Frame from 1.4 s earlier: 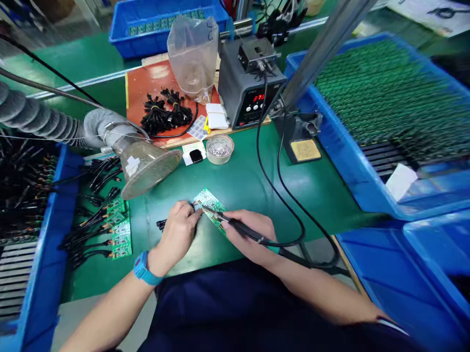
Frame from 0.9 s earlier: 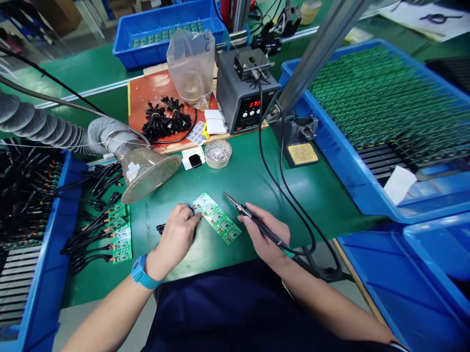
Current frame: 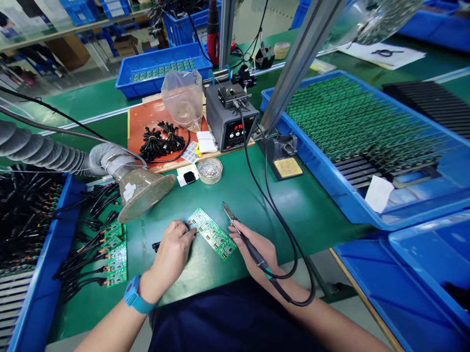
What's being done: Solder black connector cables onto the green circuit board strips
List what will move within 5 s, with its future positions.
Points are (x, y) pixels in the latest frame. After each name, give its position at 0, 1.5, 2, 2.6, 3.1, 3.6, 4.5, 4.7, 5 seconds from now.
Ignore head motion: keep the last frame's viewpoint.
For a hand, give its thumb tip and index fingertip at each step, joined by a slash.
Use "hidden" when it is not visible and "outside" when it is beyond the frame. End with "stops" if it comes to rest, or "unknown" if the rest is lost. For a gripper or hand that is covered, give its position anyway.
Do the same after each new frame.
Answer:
soldering iron with black and teal handle: (250, 246) (248, 240) (239, 258) (232, 254) (234, 250) (234, 252) (236, 260) (234, 257) (233, 262)
black two-plug connector cable: hidden hidden (199, 298) (193, 295) (208, 277) (203, 279) (205, 279) (203, 277) (197, 277)
right hand: (236, 237)/(231, 222) (239, 236)/(235, 217) (220, 248)/(212, 240) (212, 259)/(209, 245) (217, 257)/(212, 243) (218, 257)/(210, 247) (218, 259)/(213, 250) stops

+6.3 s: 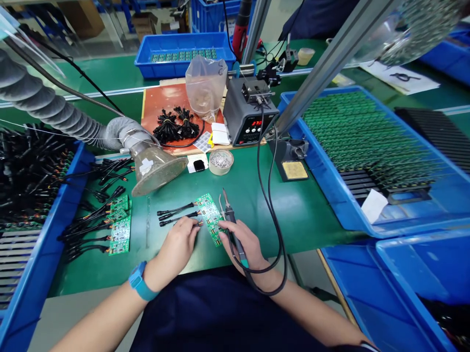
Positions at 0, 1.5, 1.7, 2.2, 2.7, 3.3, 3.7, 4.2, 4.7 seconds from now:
soldering iron with black and teal handle: (235, 238) (241, 252) (240, 251) (240, 251) (240, 251) (238, 253) (240, 255) (241, 250) (239, 250)
right hand: (223, 234)/(218, 224) (225, 243)/(223, 236) (224, 243)/(223, 237) (225, 243)/(224, 237) (225, 243)/(224, 238) (224, 246)/(222, 238) (225, 248)/(224, 240) (225, 241)/(224, 237) (223, 241)/(223, 236)

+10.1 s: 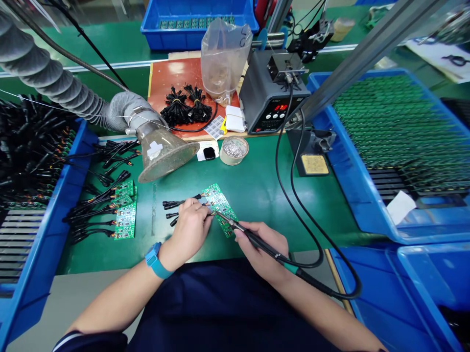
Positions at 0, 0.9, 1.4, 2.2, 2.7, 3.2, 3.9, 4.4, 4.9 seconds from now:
soldering iron with black and teal handle: (258, 242) (253, 234) (253, 235) (259, 234) (261, 231) (260, 231) (270, 231) (249, 224) (232, 218)
black two-plug connector cable: (195, 220) (195, 218) (195, 219) (194, 218) (193, 216) (195, 216) (194, 216) (192, 215) (179, 203)
left hand: (212, 216)/(212, 219) (212, 214)/(212, 219) (212, 214)/(212, 219) (212, 215)/(211, 220) (212, 215)/(212, 210) (210, 218)/(212, 209) (209, 217)/(211, 208) (206, 216)/(210, 207) (194, 204)/(198, 197)
right hand: (237, 229)/(237, 226) (234, 226)/(234, 221) (234, 226)/(235, 223) (239, 224)/(240, 221) (242, 222)/(242, 219) (241, 222)/(240, 221) (249, 220)/(248, 217) (238, 226)/(238, 207) (223, 214)/(219, 196)

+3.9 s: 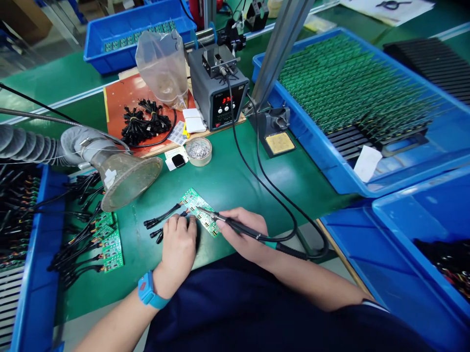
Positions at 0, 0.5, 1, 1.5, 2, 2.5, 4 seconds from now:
soldering iron with black and teal handle: (241, 227) (224, 224) (208, 223) (216, 223) (224, 214) (206, 194) (203, 196)
black two-plug connector cable: (180, 228) (177, 227) (163, 219) (159, 223) stops
black two-plug connector cable: hidden hidden hidden hidden (76, 194) outside (176, 228)
left hand: (190, 226)/(193, 216) (188, 225)/(191, 216) (173, 218)/(177, 209) (85, 259)/(90, 247) (109, 184)/(103, 178) (8, 245)/(2, 239) (176, 206)/(182, 207)
right hand: (219, 222)/(219, 218) (216, 228)/(208, 212) (201, 220)/(189, 205) (202, 220)/(202, 202) (209, 211)/(215, 196) (179, 189)/(175, 162) (186, 198)/(181, 190)

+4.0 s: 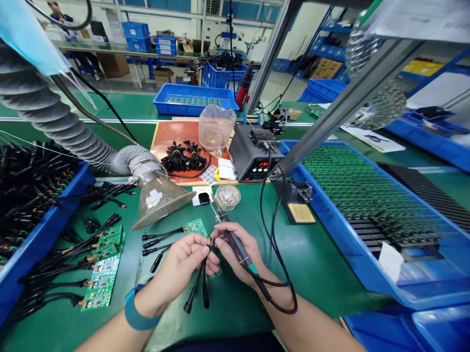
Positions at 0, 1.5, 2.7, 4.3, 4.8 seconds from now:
soldering iron with black and teal handle: (236, 245) (235, 245) (232, 250) (223, 246) (226, 249)
black two-plug connector cable: (201, 274) (204, 263) (206, 269) (203, 256) (208, 268)
right hand: (216, 242)/(214, 231) (216, 243)/(213, 234) (218, 244)/(211, 237) (209, 242)/(203, 235) (211, 242)/(206, 234)

